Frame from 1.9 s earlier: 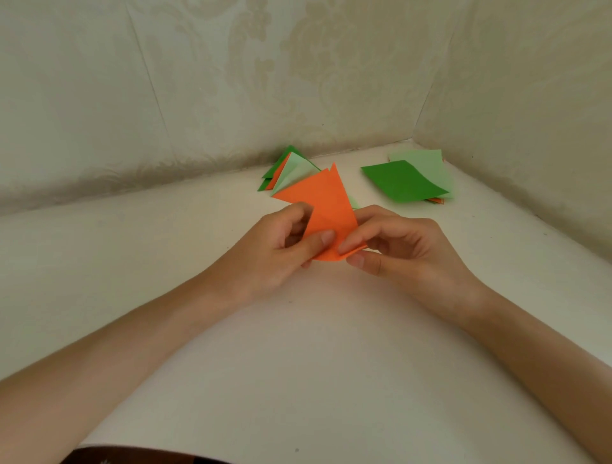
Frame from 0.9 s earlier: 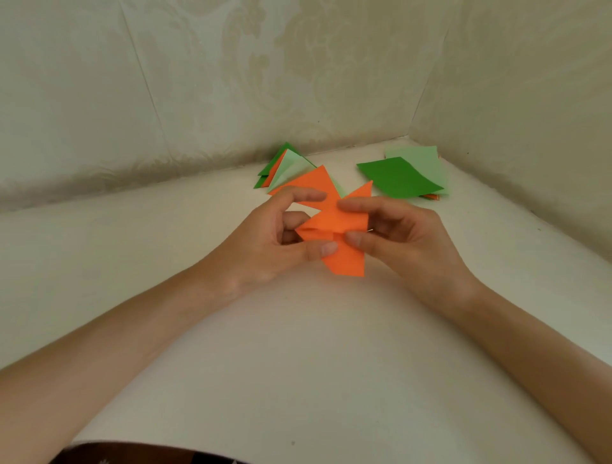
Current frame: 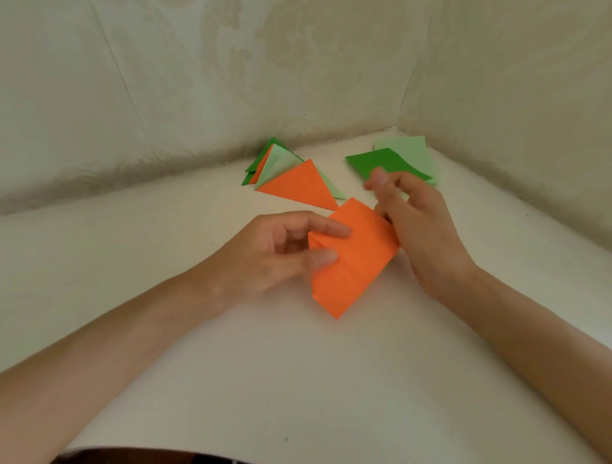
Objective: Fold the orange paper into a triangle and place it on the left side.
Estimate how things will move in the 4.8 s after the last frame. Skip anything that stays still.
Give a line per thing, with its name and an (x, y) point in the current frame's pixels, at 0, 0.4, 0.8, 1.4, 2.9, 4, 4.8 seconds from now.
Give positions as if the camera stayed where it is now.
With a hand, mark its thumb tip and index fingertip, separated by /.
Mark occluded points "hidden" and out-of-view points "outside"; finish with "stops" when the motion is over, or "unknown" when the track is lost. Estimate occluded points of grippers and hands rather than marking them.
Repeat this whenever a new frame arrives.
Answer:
orange paper: (352, 254) (323, 203) (328, 209) (338, 213) (319, 183) (329, 193) (331, 205)
left hand: (342, 260)/(352, 234) (309, 218)/(312, 189) (311, 220)/(315, 189) (315, 213)/(320, 189) (308, 213)/(310, 219) (314, 224)/(318, 221) (307, 215)/(308, 205)
right hand: (371, 169)/(364, 191) (322, 221)/(318, 241) (329, 224)/(310, 227) (324, 224)/(314, 225) (318, 238)/(309, 229) (337, 211)/(345, 191) (337, 220)/(331, 208)

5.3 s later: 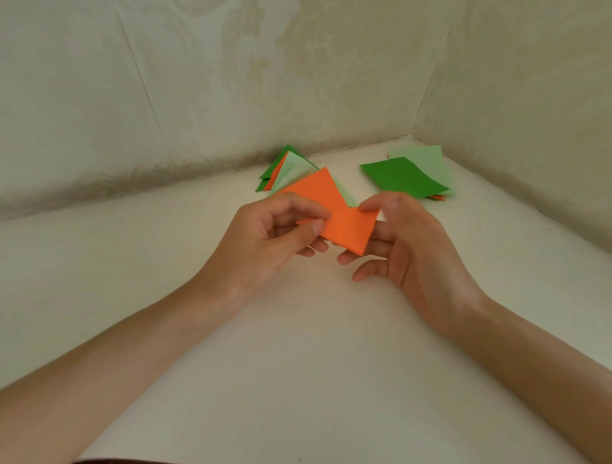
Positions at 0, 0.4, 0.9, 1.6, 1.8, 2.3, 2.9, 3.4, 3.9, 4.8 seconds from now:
orange paper: (348, 228) (351, 224) (366, 250) (366, 256) (366, 260) (365, 262) (367, 265) (364, 267) (372, 262) (320, 195)
orange paper triangle: (316, 188) (316, 188) (316, 188) (316, 188) (316, 188) (316, 188) (316, 188) (316, 188) (316, 188) (301, 162)
left hand: (321, 223)/(330, 217) (326, 237)/(324, 222) (329, 271)/(345, 270) (327, 280)/(344, 282) (327, 282)/(343, 281) (328, 282)/(338, 276) (342, 278)/(342, 254) (321, 279)/(320, 274) (340, 280)/(340, 273) (295, 197)/(298, 194)
right hand: (365, 203)/(359, 209) (347, 241)/(366, 189) (367, 256)/(371, 197) (417, 277)/(376, 277) (417, 261)/(365, 239) (408, 259)/(364, 241) (411, 264)/(362, 244) (408, 266)/(362, 246) (431, 256)/(379, 259) (334, 199)/(337, 203)

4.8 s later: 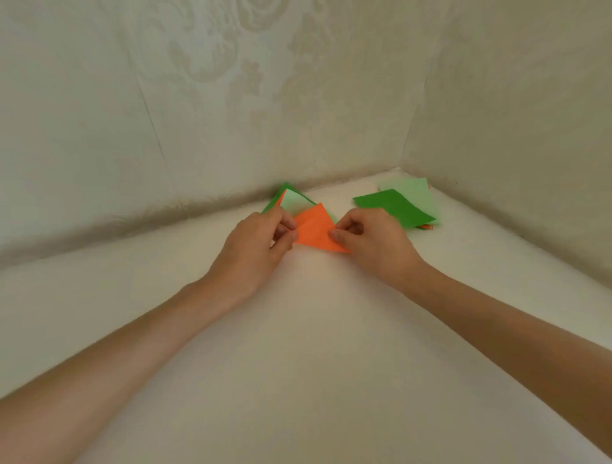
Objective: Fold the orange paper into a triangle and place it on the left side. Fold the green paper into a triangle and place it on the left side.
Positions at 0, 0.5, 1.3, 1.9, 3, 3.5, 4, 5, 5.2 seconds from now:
orange paper: (317, 232) (297, 216) (310, 230) stops
dark green paper: (397, 207) (397, 207) (384, 210) (388, 208) (333, 257) (358, 280) stops
orange paper triangle: (300, 205) (294, 193) (303, 204) stops
light green folded paper triangle: (295, 202) (274, 187) (280, 194) stops
left hand: (294, 232)/(296, 229) (280, 231)/(286, 228) (275, 226)/(265, 214) (297, 240)/(307, 235) (336, 254)/(301, 183) (340, 296)/(344, 289) (337, 289)/(316, 294) (332, 292)/(327, 269) (334, 294)/(344, 279)
right hand: (329, 232)/(332, 235) (312, 216)/(315, 213) (373, 232)/(386, 210) (396, 223)/(407, 230) (381, 251)/(369, 254) (361, 306)/(355, 294) (367, 274)/(371, 288) (372, 283)/(371, 284) (371, 281)/(368, 278)

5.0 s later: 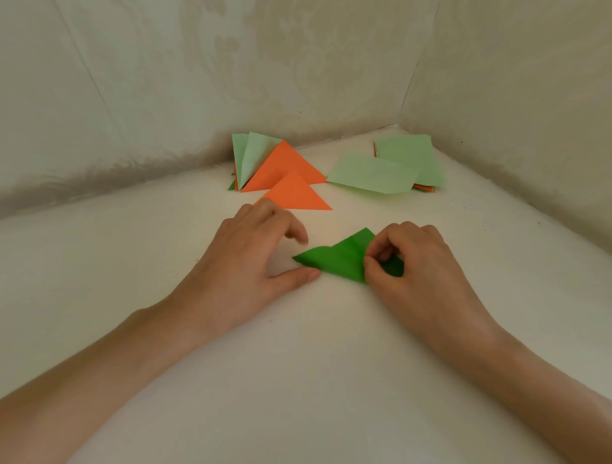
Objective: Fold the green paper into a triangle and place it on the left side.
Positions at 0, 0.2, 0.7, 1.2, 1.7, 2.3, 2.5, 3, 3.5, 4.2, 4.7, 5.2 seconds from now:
dark green paper: (349, 257) (349, 258) (357, 257) (359, 268) (366, 257) (361, 264) (362, 266) (365, 265) (365, 265) (365, 265) (365, 273) (376, 276)
left hand: (319, 270)/(313, 242) (321, 271)/(334, 253) (334, 260)/(339, 254) (330, 268)/(340, 241) (333, 253)/(334, 226) (341, 255)/(357, 234) (341, 255)/(358, 233) (349, 259)/(366, 228) (354, 268)/(361, 233) (347, 262)/(361, 225) (332, 258)/(337, 249) (324, 288)/(340, 273)
right hand: (366, 257)/(364, 258) (365, 256)/(360, 251) (359, 261)/(336, 228) (349, 245)/(344, 200) (366, 245)/(353, 233) (361, 249)/(350, 243) (363, 254)/(348, 239) (368, 248)/(349, 235) (365, 246)/(350, 241) (370, 246)/(349, 239) (361, 250)/(377, 269) (411, 248)/(378, 236)

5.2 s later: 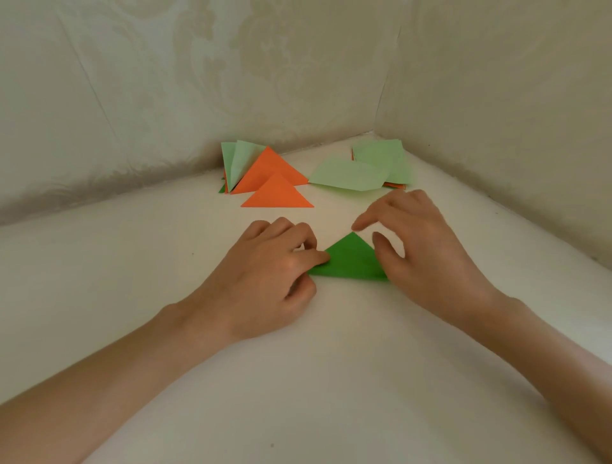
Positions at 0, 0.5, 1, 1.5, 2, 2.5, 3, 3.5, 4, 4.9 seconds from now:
dark green paper: (352, 260) (348, 258) (336, 263) (346, 259) (357, 266) (338, 252) (335, 246) stops
left hand: (306, 271)/(322, 261) (305, 290)/(329, 278) (257, 272)/(277, 268) (302, 291)/(322, 286) (303, 290)/(318, 286) (334, 288)/(335, 277) (330, 276)/(323, 277) (302, 288)/(330, 286) (303, 291)/(334, 292) (304, 302)/(331, 292)
right hand: (380, 234)/(352, 226) (388, 270)/(339, 266) (382, 269)/(340, 268) (398, 281)/(343, 271) (459, 278)/(399, 271) (346, 290)/(334, 266) (355, 280)/(347, 281) (339, 277)/(350, 281) (339, 276)/(349, 278) (353, 266)/(343, 263)

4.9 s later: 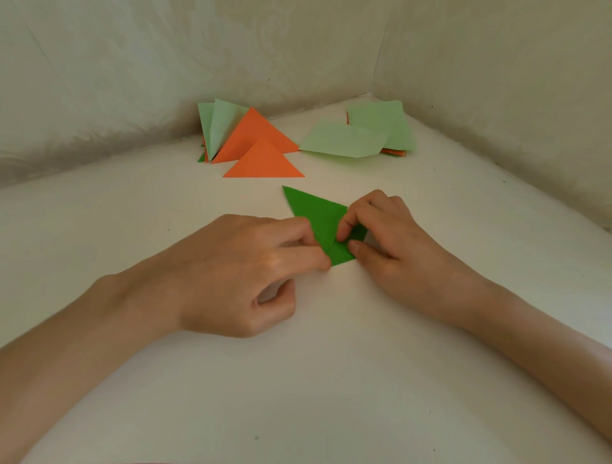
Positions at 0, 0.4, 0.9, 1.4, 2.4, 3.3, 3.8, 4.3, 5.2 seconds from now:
dark green paper: (326, 222) (326, 222) (331, 229) (328, 228) (330, 226) (342, 229) stops
left hand: (293, 282)/(323, 270) (297, 282)/(331, 271) (308, 265)/(316, 262) (325, 265)/(311, 257) (307, 272)/(320, 267) (315, 246)/(303, 249) (320, 242)/(296, 251) (312, 243)/(295, 256) (299, 260)/(314, 248)
right hand: (348, 241)/(337, 238) (334, 248)/(335, 239) (353, 261)/(334, 228) (336, 266)/(324, 248) (354, 280)/(329, 261) (344, 274)/(331, 252) (333, 235)/(355, 241) (331, 234)/(370, 244) (345, 227)/(356, 220)

